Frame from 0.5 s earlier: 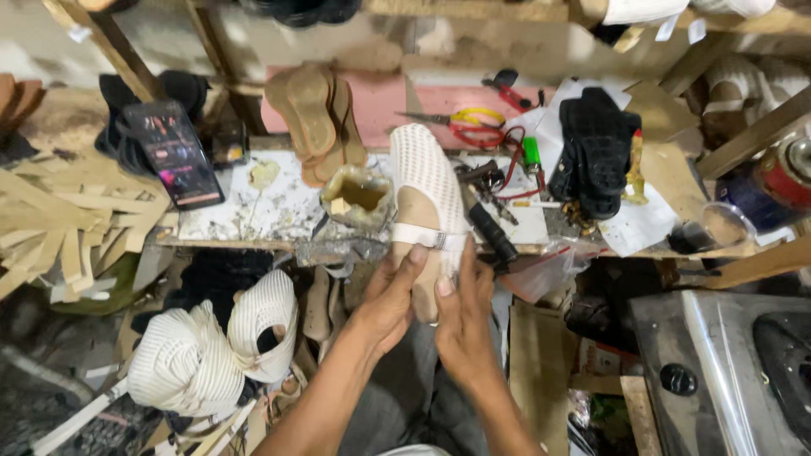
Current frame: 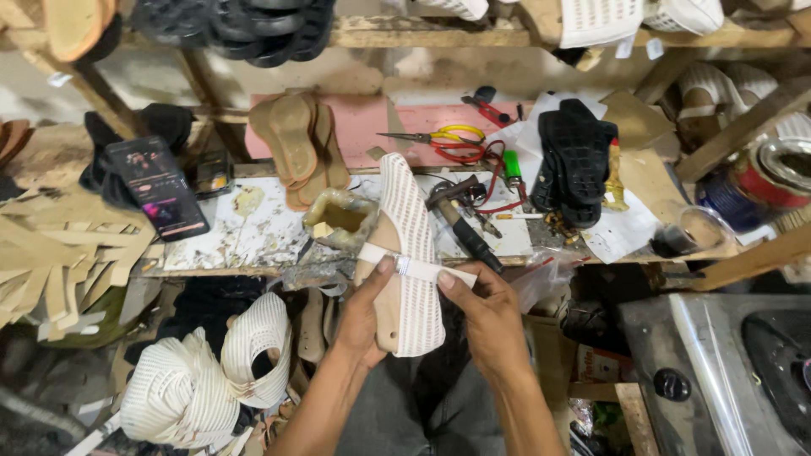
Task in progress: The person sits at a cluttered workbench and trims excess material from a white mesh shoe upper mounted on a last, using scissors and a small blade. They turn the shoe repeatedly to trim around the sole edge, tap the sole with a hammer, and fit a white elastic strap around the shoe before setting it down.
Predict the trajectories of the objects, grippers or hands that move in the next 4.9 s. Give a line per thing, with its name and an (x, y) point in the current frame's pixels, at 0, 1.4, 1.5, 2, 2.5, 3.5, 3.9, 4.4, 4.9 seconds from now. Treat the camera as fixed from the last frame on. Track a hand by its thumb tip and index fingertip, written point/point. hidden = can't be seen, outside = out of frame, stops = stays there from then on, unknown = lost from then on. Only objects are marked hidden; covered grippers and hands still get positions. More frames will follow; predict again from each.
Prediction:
white mesh shoe on a last: (403, 256) (361, 322) (358, 334) (354, 327) (345, 334) (323, 345) (323, 338) (350, 330) (337, 322)
left hand: (386, 263)/(408, 250) (378, 332)/(369, 313) (377, 341)/(370, 325) (370, 340)/(367, 323) (367, 339)/(362, 327) (354, 375)/(333, 338) (350, 372)/(339, 336) (350, 336)/(341, 313) (340, 322)/(320, 295)
right hand: (444, 277)/(442, 278) (393, 363)/(411, 321) (388, 366)/(406, 325) (389, 364)/(400, 328) (404, 362)/(406, 359) (356, 268)/(358, 225) (346, 236)/(351, 216) (344, 240)/(350, 218) (388, 279)/(376, 262)

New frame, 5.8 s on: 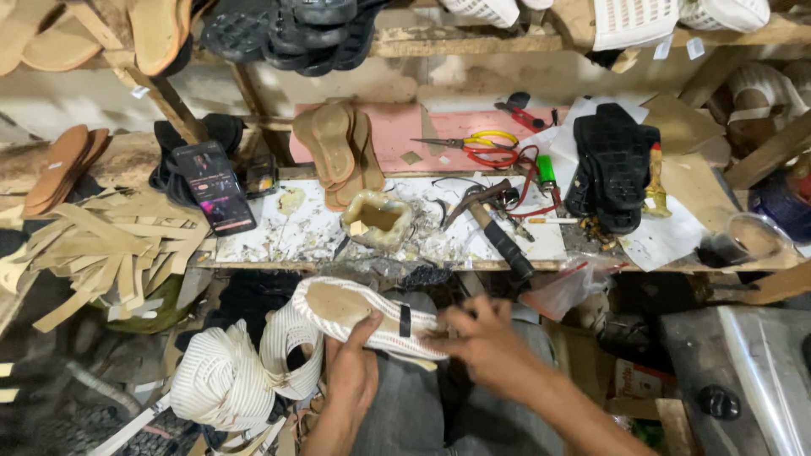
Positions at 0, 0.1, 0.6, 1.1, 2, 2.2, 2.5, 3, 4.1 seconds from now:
white mesh shoe on a last: (373, 319) (375, 318) (375, 322) (369, 323) (356, 327) (355, 330) (357, 325) (358, 320) (356, 330)
left hand: (375, 320)/(356, 293) (378, 319)/(360, 293) (380, 325)/(362, 299) (363, 321)/(352, 300) (359, 323)/(340, 303) (358, 329)/(345, 313) (369, 327)/(355, 310) (372, 322)/(356, 303) (379, 348)/(366, 321)
right hand: (459, 347)/(410, 336) (460, 343)/(417, 327) (441, 370)/(410, 348) (432, 396)/(447, 363) (411, 378)/(403, 368) (410, 376)/(403, 362) (411, 350)/(408, 342) (404, 335)/(404, 327) (393, 342)/(414, 284)

